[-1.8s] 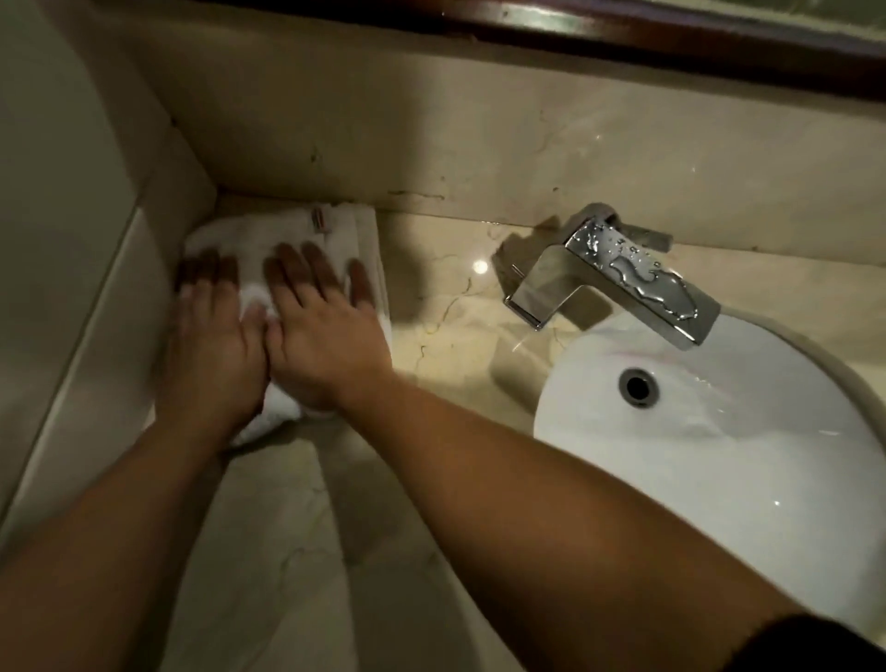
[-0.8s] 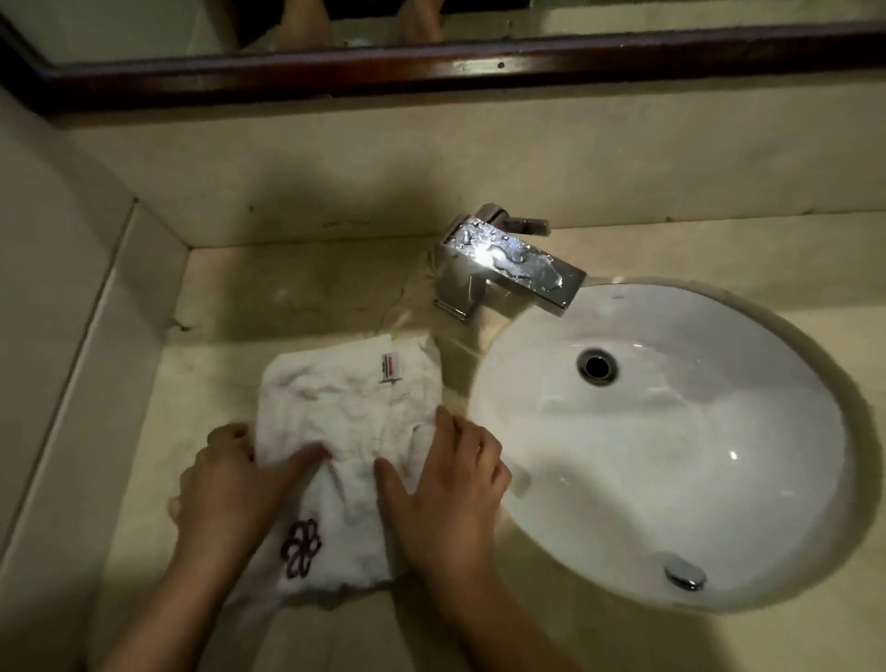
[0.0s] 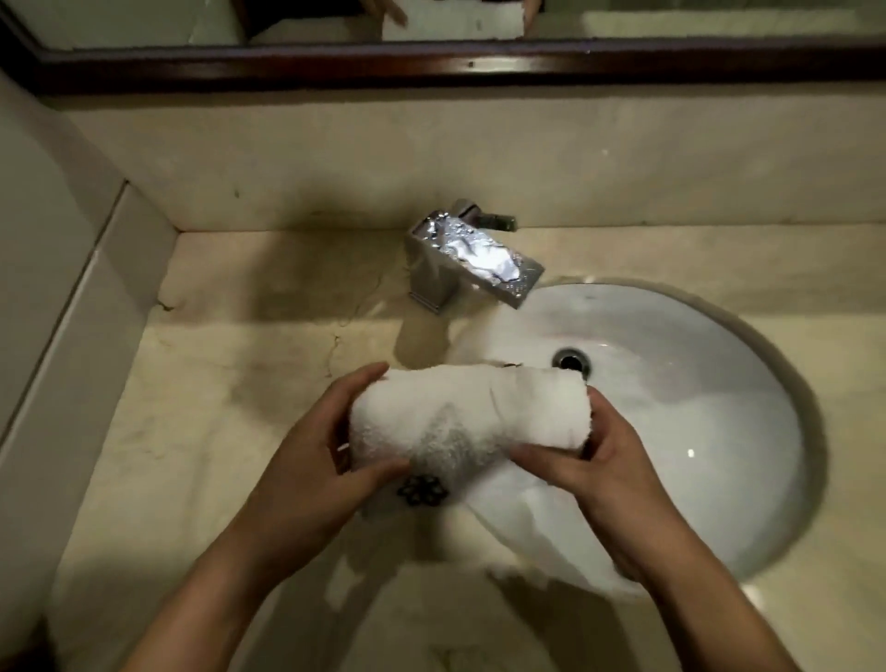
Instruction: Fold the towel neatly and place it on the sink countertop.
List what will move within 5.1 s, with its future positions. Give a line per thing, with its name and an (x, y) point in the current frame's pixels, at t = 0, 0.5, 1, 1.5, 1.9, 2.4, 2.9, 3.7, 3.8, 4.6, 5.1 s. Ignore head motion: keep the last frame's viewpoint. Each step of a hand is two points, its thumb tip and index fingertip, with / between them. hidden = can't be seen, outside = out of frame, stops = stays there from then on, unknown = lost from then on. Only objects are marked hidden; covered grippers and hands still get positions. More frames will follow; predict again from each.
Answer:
white towel with flower emblem: (464, 423) (680, 268) (592, 253) (523, 244) (549, 256) (709, 266) (579, 265) (849, 274) (802, 274) outside outside
left hand: (410, 467)/(394, 374) (615, 307)/(587, 266) (538, 225)/(502, 214) (540, 254)/(501, 227) (555, 257)/(526, 223) (738, 265)/(709, 228) (593, 261)/(563, 231) outside/(867, 232) (837, 275)/(810, 236) outside (861, 449)/outside
right hand: (516, 457)/(530, 395) (740, 273)/(757, 256) (628, 235)/(654, 224) (527, 231)/(545, 216) (575, 225)/(592, 220) (758, 240)/(789, 252) (611, 235)/(641, 237) outside (867, 248)/outside outside outside

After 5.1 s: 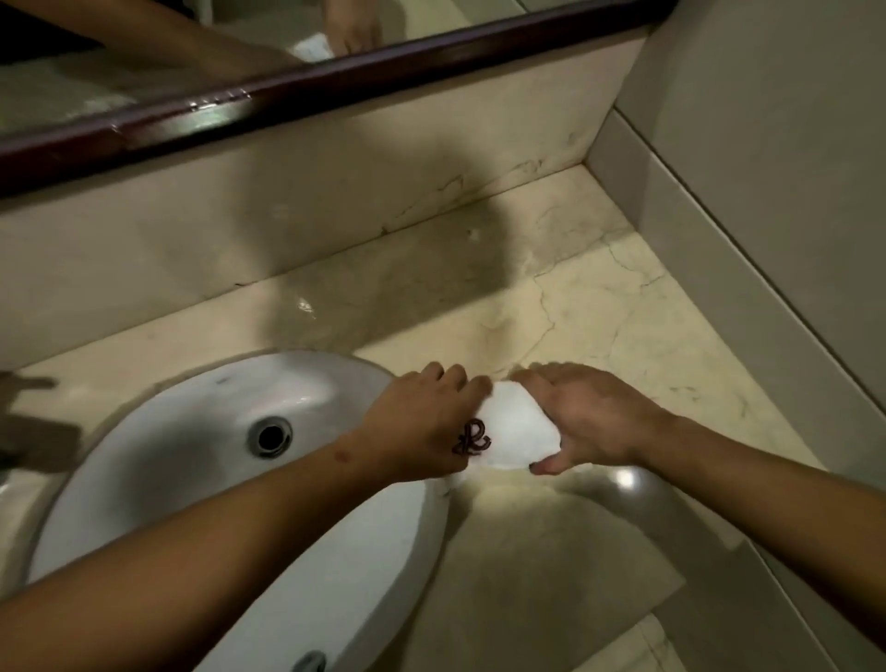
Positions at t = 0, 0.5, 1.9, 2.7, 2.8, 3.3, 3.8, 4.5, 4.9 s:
white towel with flower emblem: (498, 427) (218, 366) outside outside outside hidden outside outside outside
left hand: (470, 452)/(486, 377) outside/(61, 291) unknown
right hand: (529, 471)/(509, 380) (301, 518)/(295, 385) outside outside outside outside outside/(43, 557) outside outside

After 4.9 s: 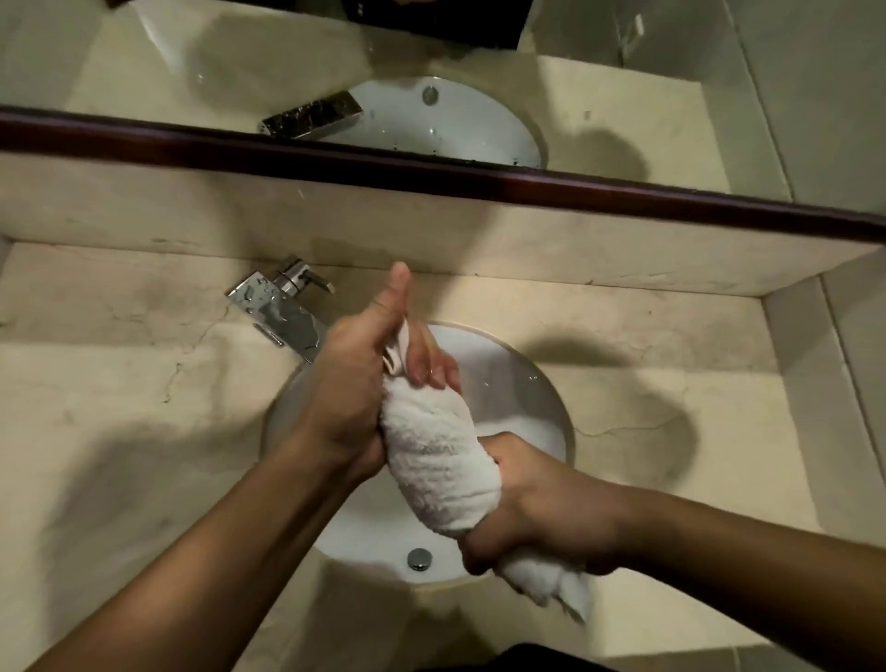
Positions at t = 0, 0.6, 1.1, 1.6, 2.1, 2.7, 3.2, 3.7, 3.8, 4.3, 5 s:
white towel with flower emblem: (446, 471) (426, 435) (511, 422) (349, 623) hidden hidden hidden hidden hidden hidden hidden
left hand: (405, 275)/(408, 382) (396, 242)/(409, 346) (464, 344)/(496, 340) unknown
right hand: (470, 570)/(457, 522) (433, 543)/(400, 476) (448, 548)/(445, 424) unknown

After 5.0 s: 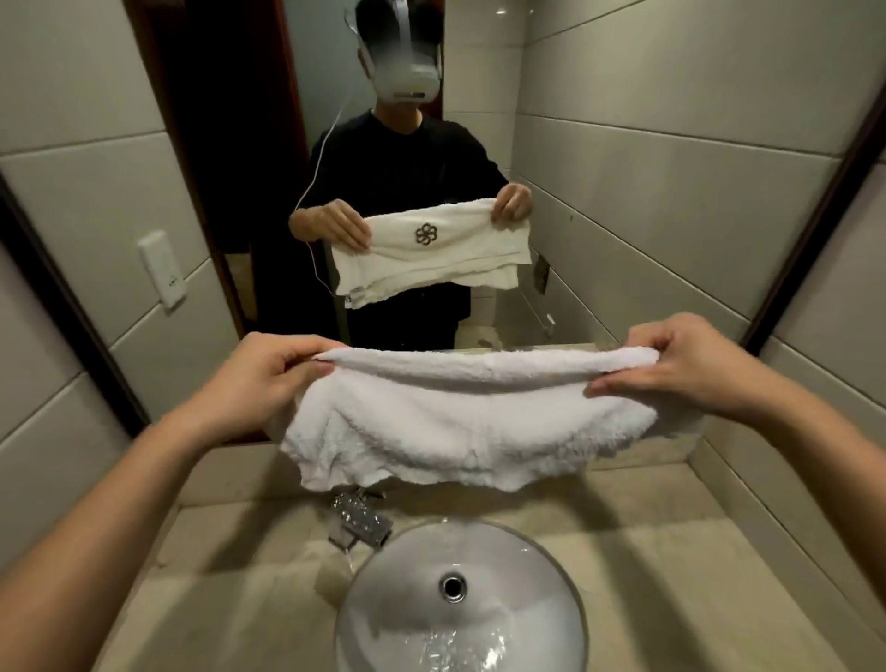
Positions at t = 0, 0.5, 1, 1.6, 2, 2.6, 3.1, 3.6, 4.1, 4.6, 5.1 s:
white towel with flower emblem: (478, 416) (462, 449) (411, 571) outside outside outside outside outside outside outside outside
left hand: (328, 366)/(350, 358) (331, 396)/(302, 405) (223, 561)/(193, 582) (158, 628)/(153, 589) outside outside outside outside outside outside outside
right hand: (590, 389)/(632, 385) (585, 397)/(629, 407) (512, 506)/(552, 512) outside outside outside outside outside/(236, 663) outside outside outside

